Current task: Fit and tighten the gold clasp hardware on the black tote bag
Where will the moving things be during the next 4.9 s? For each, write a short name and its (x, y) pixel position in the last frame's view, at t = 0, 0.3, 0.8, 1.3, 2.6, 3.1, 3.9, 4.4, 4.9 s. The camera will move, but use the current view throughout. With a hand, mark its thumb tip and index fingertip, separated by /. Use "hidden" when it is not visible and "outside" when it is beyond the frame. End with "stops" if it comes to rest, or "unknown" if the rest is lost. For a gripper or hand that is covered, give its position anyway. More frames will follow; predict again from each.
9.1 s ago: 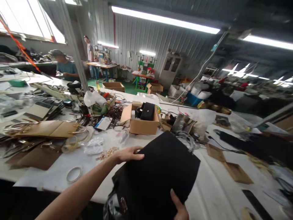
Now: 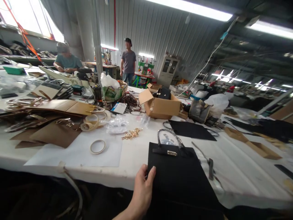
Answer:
black tote bag with gold clasp plate: (181, 186) (162, 185) (162, 183) (157, 171) stops
thin white tape roll: (98, 147) (98, 147) (98, 147) (98, 147) (105, 149) (110, 151) (110, 151) (107, 153) (107, 155)
left hand: (155, 165)/(154, 172) (147, 162)/(144, 168) (147, 162)/(142, 162) (125, 162)/(126, 155) (102, 157)/(106, 156) (109, 159)/(112, 157) (109, 161)/(112, 158) (109, 162)/(112, 157) (110, 163)/(113, 158)

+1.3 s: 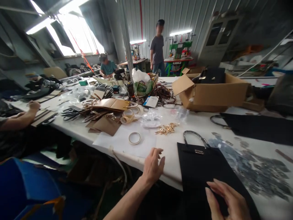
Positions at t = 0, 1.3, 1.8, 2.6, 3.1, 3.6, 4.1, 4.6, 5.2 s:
thin white tape roll: (134, 138) (141, 141) (146, 143) (146, 144) (143, 145) (143, 147) (137, 146) (139, 145) (129, 139)
left hand: (161, 157)/(161, 150) (139, 148)/(142, 147) (145, 151)/(147, 150) (145, 152)/(147, 150) (145, 153)/(148, 150) (146, 155)/(148, 150) (146, 152)/(151, 151) (149, 153)/(150, 155) (138, 142)/(142, 138)
right hand: (202, 188)/(207, 177) (150, 152)/(150, 147) (149, 154)/(150, 145) (151, 149)/(151, 150) (151, 159)/(151, 158) (150, 157)/(149, 155) (151, 153)/(149, 152) (153, 154)/(150, 154) (169, 149)/(170, 149)

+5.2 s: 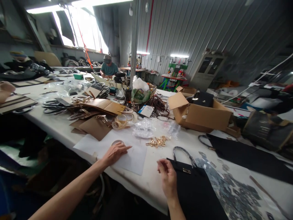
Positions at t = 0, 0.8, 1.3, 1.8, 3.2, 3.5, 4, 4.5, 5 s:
small gold clasp piece: hidden hidden hidden (162, 149) (161, 164) (162, 163) (161, 164) (160, 164) (162, 166)
left hand: (127, 151)/(132, 147) (167, 151)/(167, 139) (172, 141)/(172, 141) (165, 151)/(162, 148) (160, 163)/(162, 162) (160, 162)/(161, 163) (158, 160)/(158, 168) (158, 161)/(156, 166) (167, 172)/(164, 164)
right hand: (159, 163)/(159, 162) (173, 163)/(172, 162) (174, 162)/(172, 162) unknown

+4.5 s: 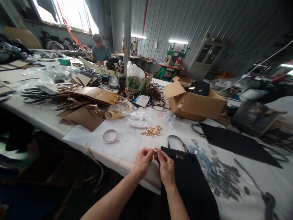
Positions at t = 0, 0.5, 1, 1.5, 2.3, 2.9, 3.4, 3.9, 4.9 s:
black tote bag with gold clasp plate: (189, 185) (189, 185) (189, 185) (189, 185) (189, 185) (189, 185) (181, 190) (177, 189) (176, 186)
small gold clasp piece: (155, 151) (157, 153) (154, 151) (156, 156) (159, 157) (184, 176) (192, 171) (178, 156) (174, 156)
left hand: (153, 149)/(151, 154) (161, 158)/(158, 151) (155, 153)/(155, 149) (156, 158)/(156, 154) (157, 159)/(159, 156) (183, 179)/(187, 166) (176, 163)/(171, 158) (162, 153)/(155, 153) (161, 152)/(160, 148)
right hand: (157, 152)/(154, 149) (161, 153)/(158, 152) (158, 155)/(158, 152) (158, 159)/(158, 159) (162, 154)/(159, 158) (186, 177)/(182, 168) (189, 171)/(190, 166) (176, 158)/(175, 153) (175, 155)/(173, 154)

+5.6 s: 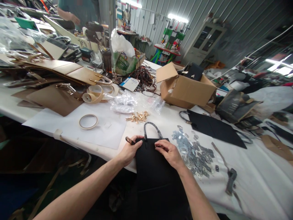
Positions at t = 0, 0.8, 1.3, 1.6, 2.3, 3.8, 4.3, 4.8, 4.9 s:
black tote bag with gold clasp plate: (157, 175) (157, 174) (156, 175) (155, 176) (145, 169) (136, 169) (137, 175) stops
small gold clasp piece: (158, 146) (156, 146) hidden hidden hidden (140, 140) (137, 136) (130, 143) (130, 142)
left hand: (145, 141)/(143, 138) (146, 142)/(144, 138) (145, 141)/(143, 138) (145, 142)/(143, 138) (134, 144)/(133, 149) (128, 137)/(129, 140) (127, 136)/(127, 140) stops
right hand: (157, 147)/(155, 145) (156, 146)/(153, 145) (156, 147)/(153, 144) (157, 149)/(151, 145) (148, 142)/(147, 137) (134, 127)/(136, 125) (135, 137)/(136, 134) (130, 146)/(130, 142) (129, 146)/(130, 144)

